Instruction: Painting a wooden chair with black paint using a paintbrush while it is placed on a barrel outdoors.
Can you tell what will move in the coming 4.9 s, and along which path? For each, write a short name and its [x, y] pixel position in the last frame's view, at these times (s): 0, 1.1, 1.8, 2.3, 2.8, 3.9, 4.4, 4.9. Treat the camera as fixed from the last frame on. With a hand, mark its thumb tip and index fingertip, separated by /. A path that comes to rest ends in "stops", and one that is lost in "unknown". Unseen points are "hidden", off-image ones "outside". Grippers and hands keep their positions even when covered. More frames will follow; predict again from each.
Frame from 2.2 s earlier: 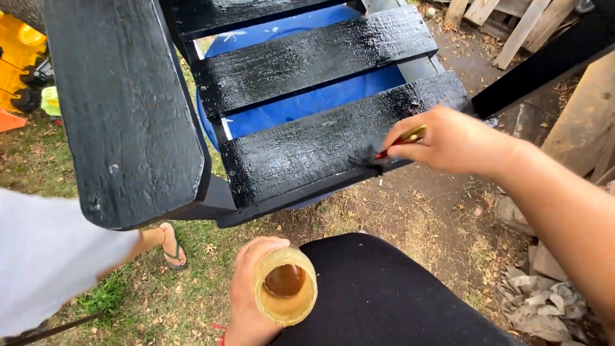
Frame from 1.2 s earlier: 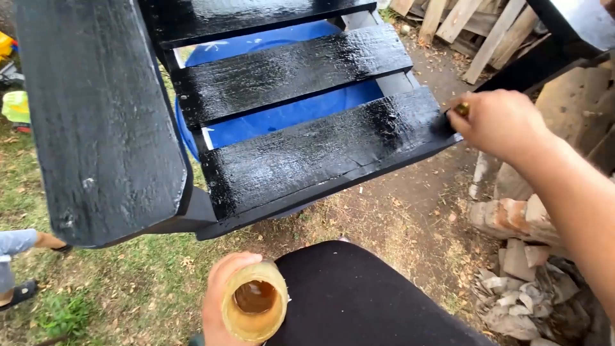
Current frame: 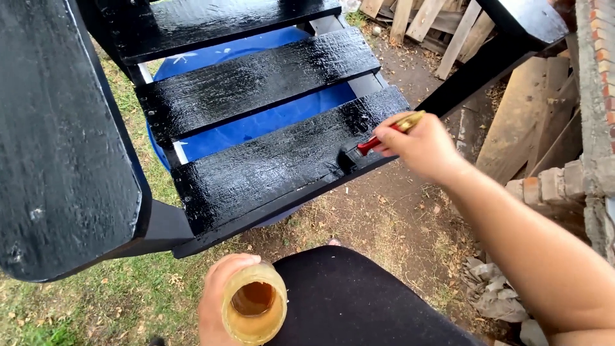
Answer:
red and gold paintbrush: [377, 140] [433, 106] [436, 122] [431, 112] [395, 130] [371, 156] [332, 159] [356, 158]
yellowish glass jar: [254, 302] [256, 294] [254, 295] [248, 297] [256, 309] outside outside outside
left hand: [284, 293]/[258, 260] [286, 301]/[258, 262] [282, 311]/[255, 260] [270, 287]/[248, 262] [272, 298]/[249, 273] outside/[172, 324] outside/[164, 319] outside/[153, 319]
right hand: [379, 135]/[377, 136] [431, 113]/[430, 106] [428, 118]/[427, 130] [427, 105]/[432, 111] [399, 120]/[401, 127] [369, 153]/[376, 155] [309, 161]/[313, 170] [341, 161]/[344, 163]

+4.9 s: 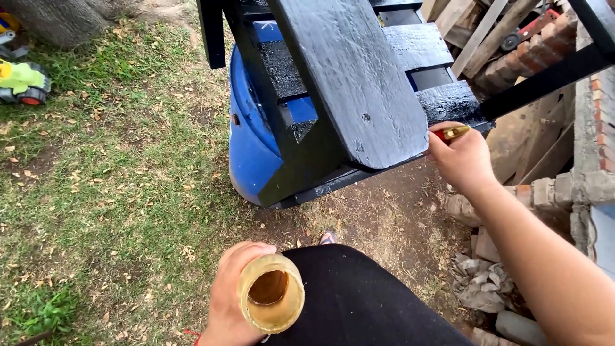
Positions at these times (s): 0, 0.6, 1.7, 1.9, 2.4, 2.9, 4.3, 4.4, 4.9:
red and gold paintbrush: [442, 135] [441, 142] [365, 169] [393, 155] [402, 121] [394, 107] [393, 84] [429, 77] [382, 90]
yellowish glass jar: [271, 292] [271, 294] [283, 301] [279, 305] [271, 312] [265, 311] [261, 300] [263, 300] [269, 296]
left hand: [291, 291]/[271, 254] [292, 295]/[269, 254] [301, 301]/[280, 261] [299, 300]/[280, 265] [292, 307]/[271, 272] [284, 304]/[267, 270] [285, 289]/[261, 261] [277, 284]/[264, 261] [308, 294]/[271, 260]
right hand: [428, 136]/[428, 139] [431, 150]/[430, 142] [375, 162]/[373, 163] [397, 153]/[396, 155] [374, 148]/[383, 146] [366, 126]/[364, 129] [392, 81]/[387, 86] [425, 74]/[422, 81] [375, 87]/[377, 97]

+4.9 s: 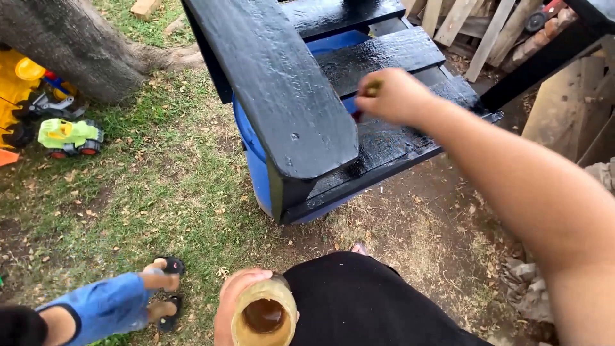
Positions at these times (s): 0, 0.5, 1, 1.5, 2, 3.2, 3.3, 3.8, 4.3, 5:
red and gold paintbrush: [363, 103] [352, 99] [378, 100] [439, 98] [410, 127] [449, 130] [480, 117] [430, 135] [513, 101] [495, 72]
yellowish glass jar: [264, 311] [264, 315] [264, 316] [252, 319] [249, 316] [257, 300] [262, 299] [291, 288] [295, 286] [301, 293]
left hand: [303, 308]/[265, 277] [302, 306]/[265, 280] [301, 306]/[265, 279] [288, 315]/[252, 284] [287, 314]/[253, 280] [291, 298]/[265, 268] [297, 299]/[267, 267] [324, 296]/[296, 262] [328, 299]/[295, 261] [306, 295]/[299, 267]
right hand: [356, 102]/[360, 110] [328, 118]/[320, 120] [371, 95]/[369, 105] [441, 89]/[435, 96] [410, 121]/[405, 127] [452, 124]/[446, 131] [473, 116]/[470, 121] [432, 124]/[432, 129] [508, 99]/[508, 101] [494, 75]/[492, 77]

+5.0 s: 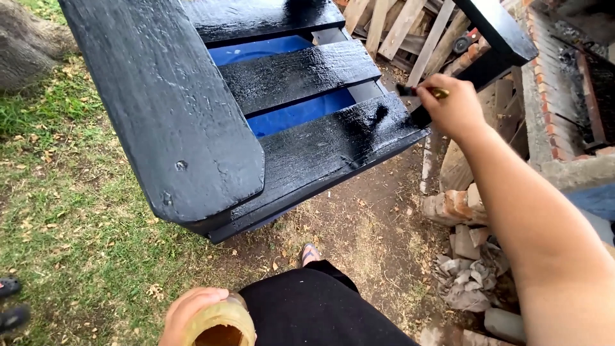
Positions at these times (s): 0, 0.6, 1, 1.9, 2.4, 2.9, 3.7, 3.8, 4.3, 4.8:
red and gold paintbrush: [421, 91] [407, 110] [422, 100] [360, 110] [407, 78] [405, 94] [425, 138] [425, 132] [434, 137] [437, 137]
yellowish glass jar: [221, 326] [284, 283] [279, 282] [281, 277] [273, 282] [282, 278] [287, 274] [289, 275] [290, 275] [298, 271]
left hand: [226, 329]/[222, 295] [313, 278]/[279, 253] [311, 275]/[278, 251] [296, 270]/[277, 247] [289, 276]/[271, 254] [294, 274]/[279, 251] [319, 269]/[289, 242] [320, 268]/[290, 242] [321, 276]/[292, 243] [328, 275]/[299, 241]
right hand: [420, 95]/[418, 96] [402, 105]/[403, 115] [418, 99]/[416, 102] [360, 102]/[361, 101] [401, 75]/[403, 74] [400, 94]/[398, 96] [426, 133]/[422, 137] [436, 127]/[433, 127] [437, 141]/[434, 140] [438, 135]/[434, 139]

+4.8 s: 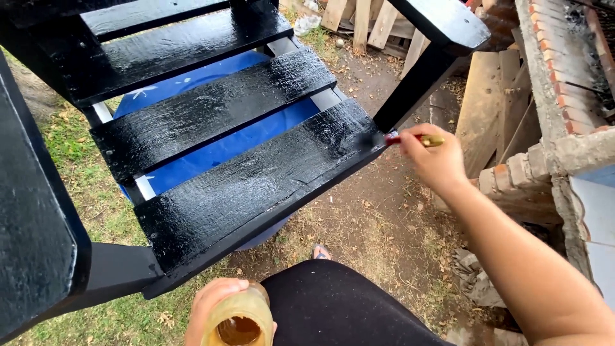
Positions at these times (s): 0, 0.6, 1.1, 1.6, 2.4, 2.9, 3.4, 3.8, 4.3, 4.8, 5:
red and gold paintbrush: [402, 139] [397, 131] [328, 171] [396, 145] [283, 197] [208, 231] [349, 140] [371, 122] [197, 183] [333, 117] [373, 86]
yellowish glass jar: [238, 319] [239, 321] [242, 335] outside outside outside outside outside outside outside outside
left hand: [275, 318]/[241, 283] [275, 314]/[240, 285] [247, 306]/[241, 292] [257, 335]/[226, 303] outside/[208, 320] outside/[208, 316] [239, 328]/[219, 306] [250, 326]/[227, 302] outside/[195, 333] [223, 344]/[204, 317] [223, 339]/[208, 309]
right hand: [402, 137]/[399, 142] [387, 126]/[385, 130] [330, 162]/[325, 166] [409, 143]/[401, 142] [287, 190]/[285, 197] [206, 227]/[205, 231] [351, 135]/[353, 142] [368, 120]/[377, 126] [187, 195]/[189, 203] [335, 108]/[335, 116] [371, 91]/[382, 94]

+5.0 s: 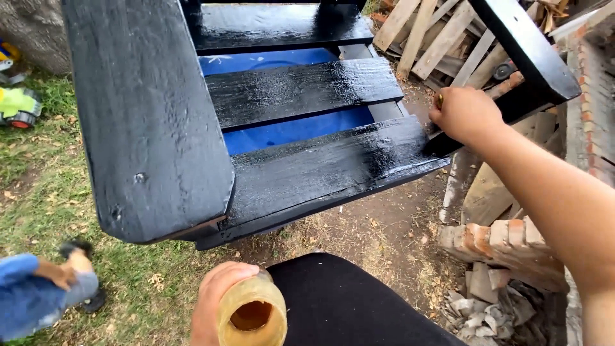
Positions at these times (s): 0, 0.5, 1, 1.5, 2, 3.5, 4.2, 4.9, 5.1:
red and gold paintbrush: [437, 108] [366, 112] [352, 114] [261, 117] [294, 141] [253, 189] [278, 212] [332, 198] [340, 201]
yellowish glass jar: [252, 311] [251, 313] [249, 327] [253, 335] [245, 339] [257, 345] [252, 337] [286, 340] [299, 335]
left hand: [268, 302]/[253, 271] [264, 303]/[251, 274] [262, 308]/[245, 283] [271, 322]/[242, 292] [270, 330]/[238, 297] [275, 337]/[249, 303] [289, 324]/[251, 293] [320, 317]/[272, 296] [331, 312]/[281, 294]
right hand: [434, 112]/[443, 118] [371, 104]/[370, 110] [356, 105]/[354, 113] [250, 128]/[256, 136] [293, 133]/[295, 141] [252, 181]/[249, 195] [276, 208]/[273, 219] [326, 204]/[317, 196] [337, 202]/[330, 200]

